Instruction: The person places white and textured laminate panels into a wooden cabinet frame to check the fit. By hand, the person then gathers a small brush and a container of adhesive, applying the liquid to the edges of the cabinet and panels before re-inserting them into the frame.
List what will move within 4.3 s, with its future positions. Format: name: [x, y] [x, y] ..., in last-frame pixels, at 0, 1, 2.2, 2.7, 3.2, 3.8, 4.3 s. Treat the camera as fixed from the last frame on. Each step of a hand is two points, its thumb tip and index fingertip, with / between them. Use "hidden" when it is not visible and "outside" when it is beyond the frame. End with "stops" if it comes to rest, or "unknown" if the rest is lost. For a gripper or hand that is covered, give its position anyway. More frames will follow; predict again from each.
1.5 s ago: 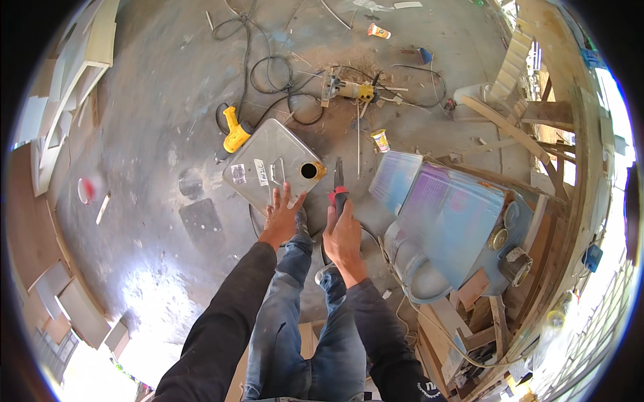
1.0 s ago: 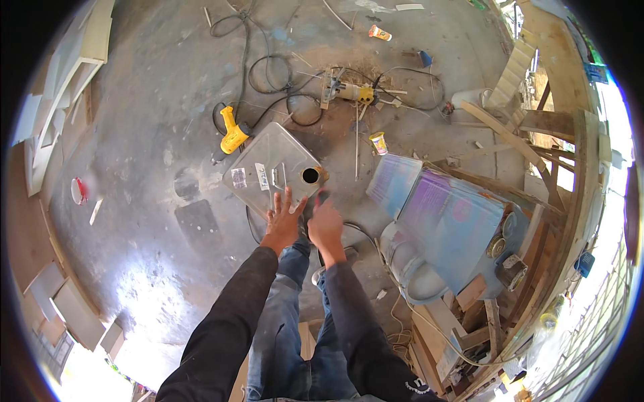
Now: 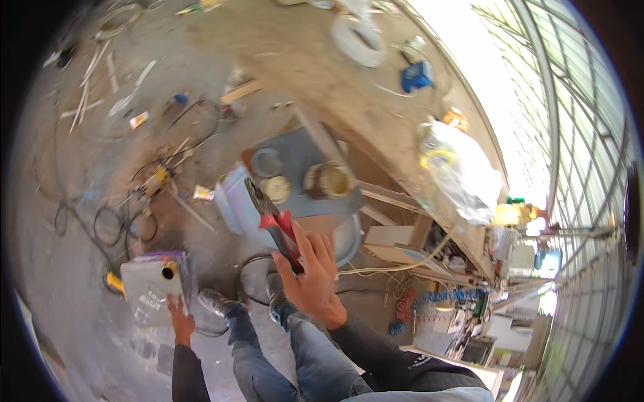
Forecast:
red-handled pliers: [274, 221] [299, 199] stops
glue-stained plastic bottle: [515, 214] [515, 214] [393, 323] [354, 369] outside outside outside
white glue-stained spreader: hidden [525, 209] [430, 268] [494, 215] [474, 219] [476, 189] [476, 189]
left hand: [188, 318]/[177, 295] [201, 373]/[197, 365] [449, 345]/[463, 305] [350, 381]/[339, 364] outside outside outside
right hand: [281, 256]/[295, 225] [502, 221]/[507, 232] [509, 305]/[533, 278] [528, 248]/[520, 237] [494, 229]/[492, 220] [478, 191]/[482, 192] [437, 256]/[436, 249]

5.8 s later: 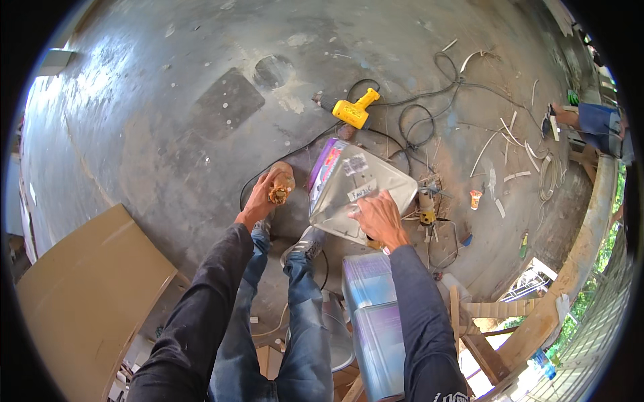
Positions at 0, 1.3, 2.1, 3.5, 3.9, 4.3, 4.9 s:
large square metal adhesive can: [359, 193] [373, 225] [364, 267] [346, 238] stops
left hand: [282, 198]/[282, 167] [384, 235]/[375, 227] [411, 311]/[396, 317] [373, 288]/[331, 241] [365, 278]/[326, 234] [361, 270]/[321, 228] [358, 267]/[319, 225]
right hand: [351, 213]/[363, 210] [391, 253]/[379, 242] [403, 278]/[393, 263] [423, 271]/[419, 269] [422, 271]/[420, 272] [422, 273]/[421, 272] [426, 278]/[423, 277]

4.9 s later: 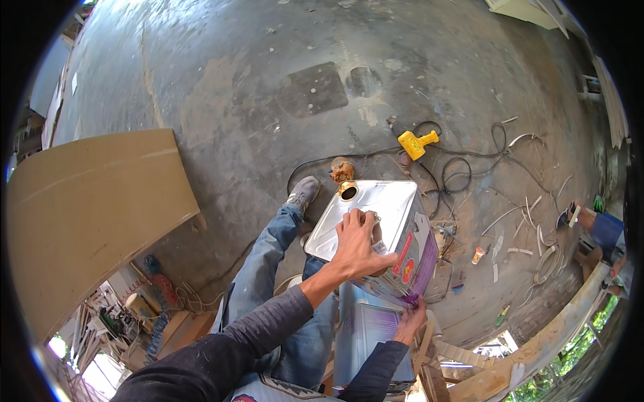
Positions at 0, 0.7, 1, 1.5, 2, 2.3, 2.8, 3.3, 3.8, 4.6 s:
large square metal adhesive can: [373, 239] [374, 240] [374, 241] [376, 243] [376, 243] [378, 245] [379, 245] stops
left hand: [391, 259]/[373, 220] [392, 258]/[374, 217] [393, 258]/[374, 217] [395, 260]/[375, 220] [397, 261]/[374, 221] [398, 262]/[375, 222] [400, 263]/[375, 221] [400, 265]/[375, 222] [403, 267]/[377, 221] [403, 270]/[375, 222]
right hand: [420, 297]/[417, 297] [421, 299]/[418, 299] [422, 301]/[419, 299] [425, 303]/[421, 302] [426, 303]/[422, 303] [428, 304]/[422, 303] [430, 306]/[425, 305] [433, 308]/[427, 306] [434, 310]/[429, 308] [437, 311]/[432, 309]

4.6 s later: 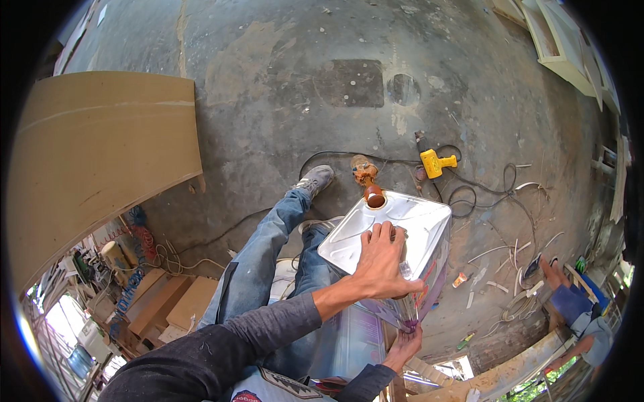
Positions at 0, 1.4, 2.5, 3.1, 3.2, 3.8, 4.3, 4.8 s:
right hand: [421, 325]/[416, 322] [423, 328]/[417, 325] [424, 331]/[419, 327] [423, 332]/[418, 330] [424, 332]/[419, 330] [424, 334]/[419, 331] stops

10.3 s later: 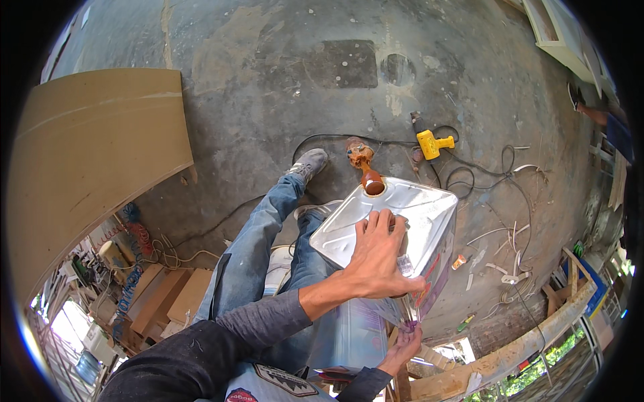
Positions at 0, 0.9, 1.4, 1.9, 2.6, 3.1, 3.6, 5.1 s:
large square metal adhesive can: [388, 248] [388, 247] [386, 246] [386, 246] [385, 246] [385, 245] [385, 245] [379, 232]
left hand: [416, 283]/[401, 227] [414, 282]/[400, 226] [412, 279]/[399, 225] [412, 279]/[399, 226] [410, 278]/[397, 226] [411, 277]/[397, 222] [410, 276]/[397, 220] [399, 268]/[393, 218]
right hand: [419, 328]/[416, 322] [418, 327]/[414, 321] [416, 327]/[413, 321] [416, 327]/[413, 322] [415, 326]/[412, 322] [416, 327]/[413, 321] [414, 326]/[411, 321] [399, 296]/[392, 291]

